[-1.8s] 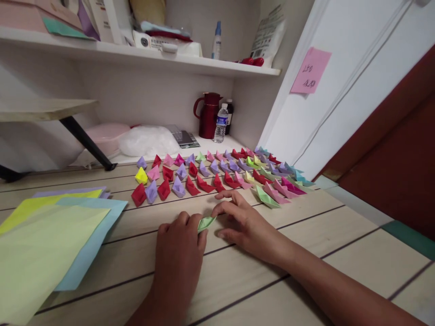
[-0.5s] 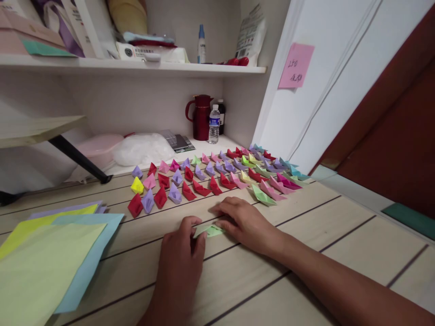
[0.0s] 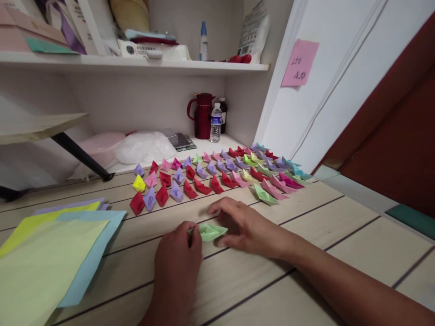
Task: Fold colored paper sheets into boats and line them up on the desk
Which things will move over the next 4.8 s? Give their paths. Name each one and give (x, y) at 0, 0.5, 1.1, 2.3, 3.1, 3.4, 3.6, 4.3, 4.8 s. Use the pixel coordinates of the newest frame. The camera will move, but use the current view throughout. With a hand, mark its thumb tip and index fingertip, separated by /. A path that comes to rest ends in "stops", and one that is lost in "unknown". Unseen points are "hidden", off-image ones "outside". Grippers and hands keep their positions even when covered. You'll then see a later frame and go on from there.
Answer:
light green paper boat: (211, 233) (209, 227) (214, 228) (218, 226) (216, 231) (217, 227) (216, 228) (217, 235) (212, 229)
left hand: (195, 230)/(200, 233) (198, 226)/(197, 221) (201, 240)/(208, 234) (202, 239)/(210, 246) (203, 234)/(211, 238) (198, 233)/(207, 237) (197, 232)/(206, 235) (196, 233)/(206, 235) (194, 230)/(204, 227)
right hand: (220, 243)/(208, 216) (224, 225)/(221, 230) (230, 218)/(224, 224) (222, 233)/(212, 224) (222, 231)/(217, 235) (232, 231)/(219, 216) (235, 219)/(222, 220) (238, 231)/(225, 232) (225, 229)/(226, 231)

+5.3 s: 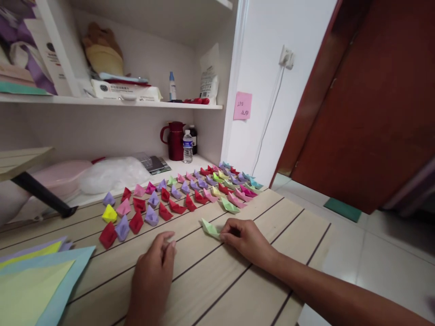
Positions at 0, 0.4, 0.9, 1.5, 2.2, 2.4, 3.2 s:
light green paper boat: (211, 230) (216, 212) stops
left hand: (172, 242)/(173, 237) (181, 250)/(187, 255) (180, 252)/(189, 256) (181, 250)/(189, 254) stops
right hand: (223, 236)/(224, 241) (228, 220)/(226, 222) (226, 217)/(226, 220) (226, 216)/(225, 217) (211, 250)/(202, 241) (199, 271)/(193, 234) (200, 252)/(200, 220)

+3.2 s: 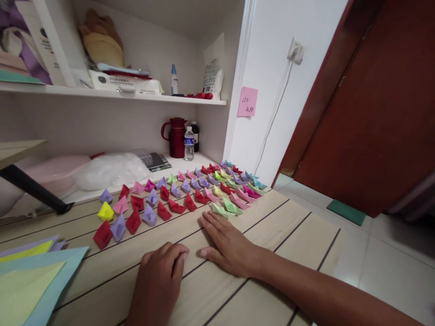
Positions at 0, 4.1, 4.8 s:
pale yellow paper sheet: (22, 294) (191, 305) outside
right hand: (199, 256)/(201, 220) (229, 284)/(227, 298) outside

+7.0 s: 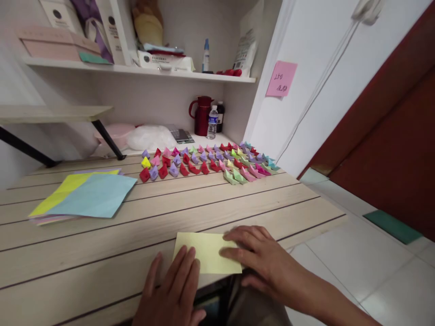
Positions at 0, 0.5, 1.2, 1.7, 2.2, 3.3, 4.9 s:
pale yellow paper sheet: (208, 253) (207, 257) (204, 255) (205, 256) (204, 256) (207, 254) (224, 261)
left hand: (192, 296)/(201, 265) (220, 298)/(215, 266) (213, 289)/(209, 262) (215, 288)/(217, 259) (209, 286)/(215, 261) (209, 290)/(216, 269) (212, 296)/(211, 271)
right hand: (240, 286)/(223, 257) (228, 251)/(233, 251) (221, 246)/(234, 247) (219, 240)/(230, 242) (221, 235)/(230, 236) (239, 263)/(225, 250) (198, 253)/(215, 237)

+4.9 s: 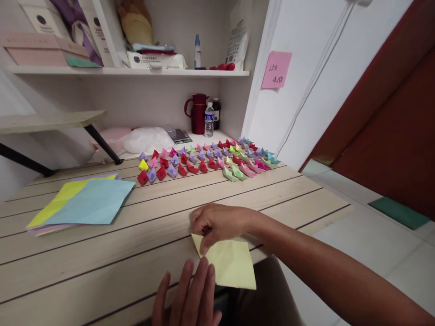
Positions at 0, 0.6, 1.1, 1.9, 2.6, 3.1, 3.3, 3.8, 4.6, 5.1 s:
pale yellow paper sheet: (226, 261) (216, 258) (215, 256) (214, 252) (213, 250) (213, 246) (214, 248) (214, 252) (211, 241) (217, 253)
left hand: (214, 298)/(212, 272) (215, 295)/(217, 267) (219, 297)/(214, 269) (208, 303)/(217, 272) (219, 296)/(222, 265) (227, 301)/(222, 269) (223, 296)/(222, 264) (193, 301)/(205, 274) (213, 283)/(216, 257) (213, 281)/(219, 266)
right hand: (198, 254)/(215, 237) (244, 275)/(220, 254) (226, 256)/(232, 251) (220, 237)/(230, 241) (219, 238)/(231, 242) outside/(215, 267) (236, 291)/(225, 254) (234, 272)/(220, 257) (237, 268)/(220, 247) (249, 275)/(233, 264)

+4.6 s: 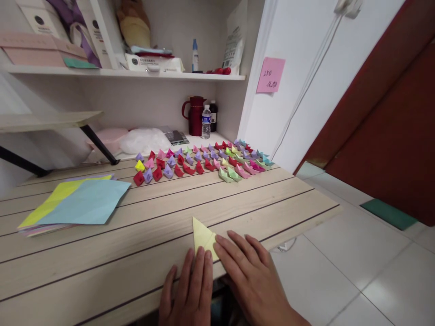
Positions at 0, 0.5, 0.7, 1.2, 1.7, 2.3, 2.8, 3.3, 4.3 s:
pale yellow paper sheet: (205, 240) (212, 252) (212, 261) (193, 215) (188, 207) (179, 191) (183, 197) (181, 194) (183, 198)
left hand: (207, 282)/(210, 256) (207, 280)/(213, 265) (201, 286)/(212, 279) (180, 202)/(178, 212) (177, 192)/(181, 197) (170, 189)/(165, 205) (174, 190)/(172, 206) stops
right hand: (231, 267)/(214, 246) (242, 273)/(226, 262) (241, 274)/(230, 276) (192, 192)/(203, 197) (188, 185)/(198, 191) (200, 163)/(188, 172) (189, 183)/(179, 175) (187, 182)/(179, 178) (189, 186)/(176, 180)

